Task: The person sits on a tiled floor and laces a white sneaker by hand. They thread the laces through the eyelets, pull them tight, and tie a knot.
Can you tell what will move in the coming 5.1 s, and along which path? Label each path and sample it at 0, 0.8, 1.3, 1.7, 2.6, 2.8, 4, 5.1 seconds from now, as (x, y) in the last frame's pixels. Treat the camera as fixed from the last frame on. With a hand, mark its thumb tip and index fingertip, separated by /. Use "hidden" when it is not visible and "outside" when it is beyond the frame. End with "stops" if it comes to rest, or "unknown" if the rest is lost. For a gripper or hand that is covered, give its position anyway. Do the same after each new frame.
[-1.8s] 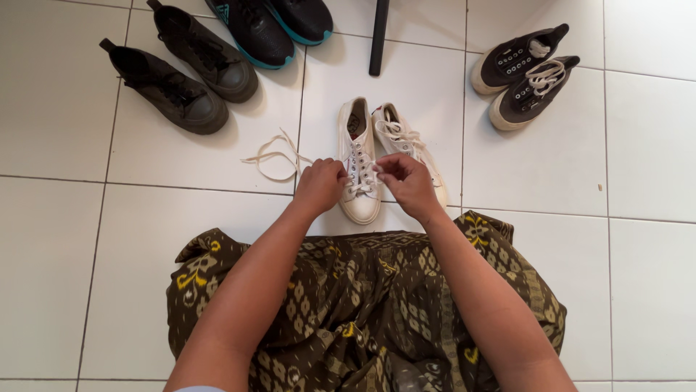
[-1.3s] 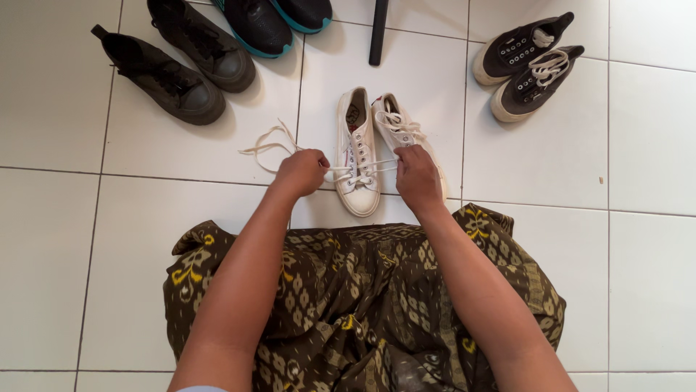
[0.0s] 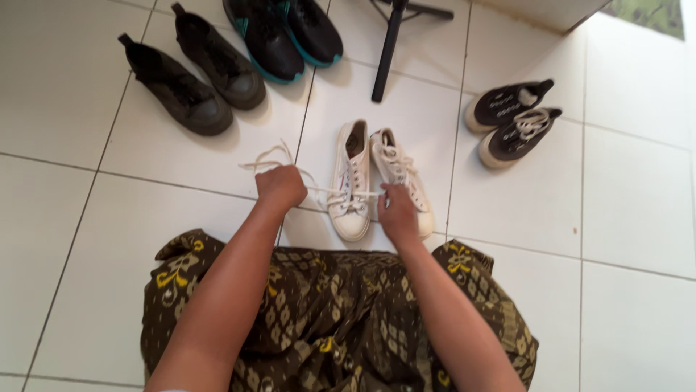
white shoelace: (331, 194) (347, 196) (346, 191) (343, 193) (336, 192) (337, 192) (352, 198) (344, 192)
left hand: (295, 189)/(292, 187) (338, 193)/(336, 196) (334, 188)/(330, 187) (319, 187)/(326, 188) (306, 187)/(309, 186) (307, 187)/(309, 186) (349, 198)/(345, 195) (329, 189)/(327, 186)
right hand: (382, 196)/(383, 186) (384, 196)/(386, 193) (383, 190)/(384, 188) (370, 200)/(374, 196) (367, 208)/(373, 204) (367, 206)/(373, 202) (368, 204)/(373, 200) (365, 207)/(371, 193)

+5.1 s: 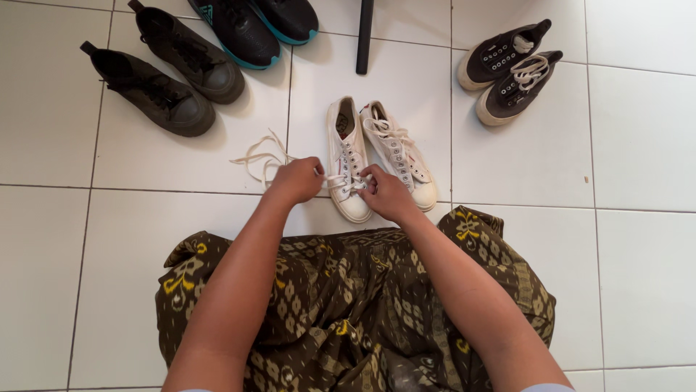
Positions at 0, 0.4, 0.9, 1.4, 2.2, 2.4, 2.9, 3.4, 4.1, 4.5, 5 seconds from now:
left hand: (320, 178)/(318, 175) (342, 179)/(335, 175) (343, 184)/(338, 179) (344, 182)/(339, 179) (345, 178)/(340, 179) (345, 177)/(339, 179) (344, 180)/(339, 177) (338, 178)/(336, 175) (327, 173)/(330, 172) stops
right hand: (359, 192)/(364, 177) (354, 185)/(355, 179) (352, 185)/(353, 180) (354, 184)/(358, 179) (356, 181)/(357, 177) (354, 183)/(354, 178) (354, 184)/(353, 179) (354, 183)/(354, 176) (357, 186)/(355, 172) (355, 187)/(346, 172) (354, 186)/(351, 169)

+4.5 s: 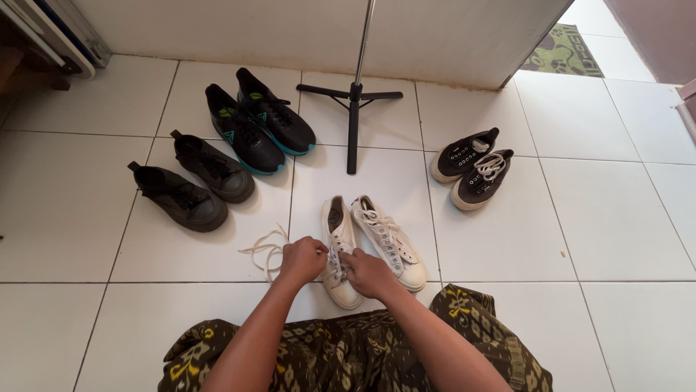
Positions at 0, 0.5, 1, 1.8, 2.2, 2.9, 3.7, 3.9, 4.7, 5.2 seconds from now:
white shoelace: (332, 259) (329, 258) (314, 257) (327, 263) (335, 265) (294, 262) (339, 251) (338, 250) (350, 251) (353, 245)
left hand: (323, 254)/(325, 254) (321, 254)/(323, 252) (284, 230)/(287, 231) (315, 248)/(310, 248) (330, 270)/(328, 269) (348, 268)/(347, 267) (339, 246)/(335, 240) (328, 239)/(328, 227) (343, 265)/(343, 264) (346, 254)/(345, 259)
right hand: (348, 267)/(339, 255) (347, 266)/(344, 252) (347, 263)/(346, 249) (347, 264)/(344, 255) (348, 264)/(342, 249) (342, 270)/(338, 256) (348, 249)/(348, 244) (349, 245)/(348, 237) (375, 221)/(377, 212) (412, 201)/(417, 198)

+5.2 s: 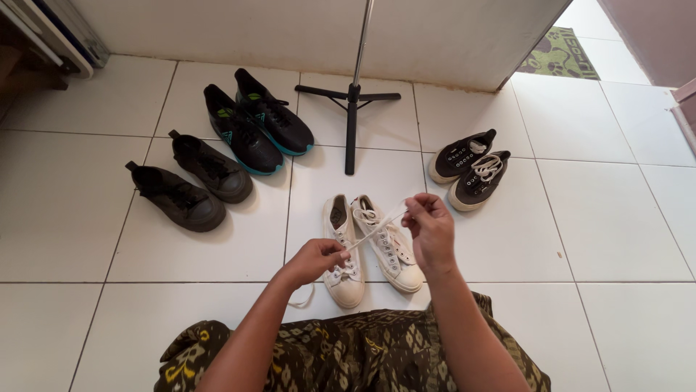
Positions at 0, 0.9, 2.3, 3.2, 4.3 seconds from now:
white shoelace: (353, 246) (358, 241) (331, 256) (336, 260) (334, 249)
left hand: (347, 256)/(346, 261) (324, 260)/(320, 262) (334, 230)/(339, 232) (334, 243)/(332, 243) (341, 259)/(339, 259)
right hand: (413, 203)/(417, 200) (471, 190)/(475, 186) (334, 265)/(336, 264) (356, 261)/(348, 254) (356, 258)/(351, 253)

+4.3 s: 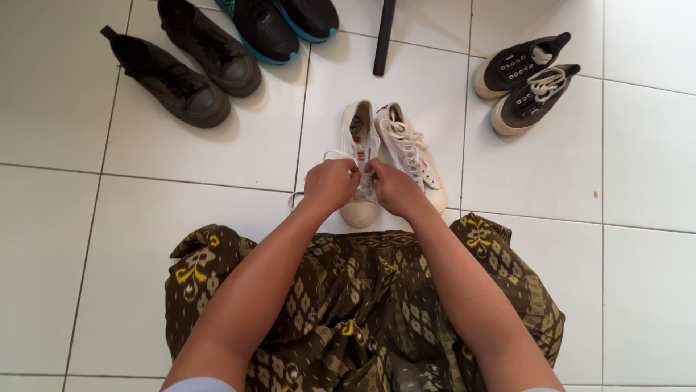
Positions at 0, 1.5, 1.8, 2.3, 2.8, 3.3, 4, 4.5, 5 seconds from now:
white shoelace: (350, 163) (365, 174) (375, 178) (382, 178) (373, 184) stops
right hand: (375, 177)/(369, 170) (378, 178)/(374, 164) (418, 151)/(423, 142) (473, 146)/(480, 142) (397, 163)/(398, 149) (390, 172)/(388, 170) (465, 145)/(464, 147) (381, 177)/(381, 163) (397, 170)/(398, 171)

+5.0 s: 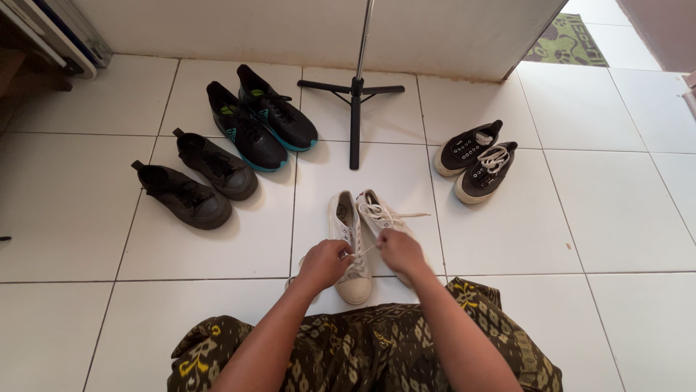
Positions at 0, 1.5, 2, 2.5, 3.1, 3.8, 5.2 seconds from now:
right hand: (380, 243)/(382, 244) (371, 251)/(368, 249) (366, 254)/(365, 250) (362, 256)/(364, 253) stops

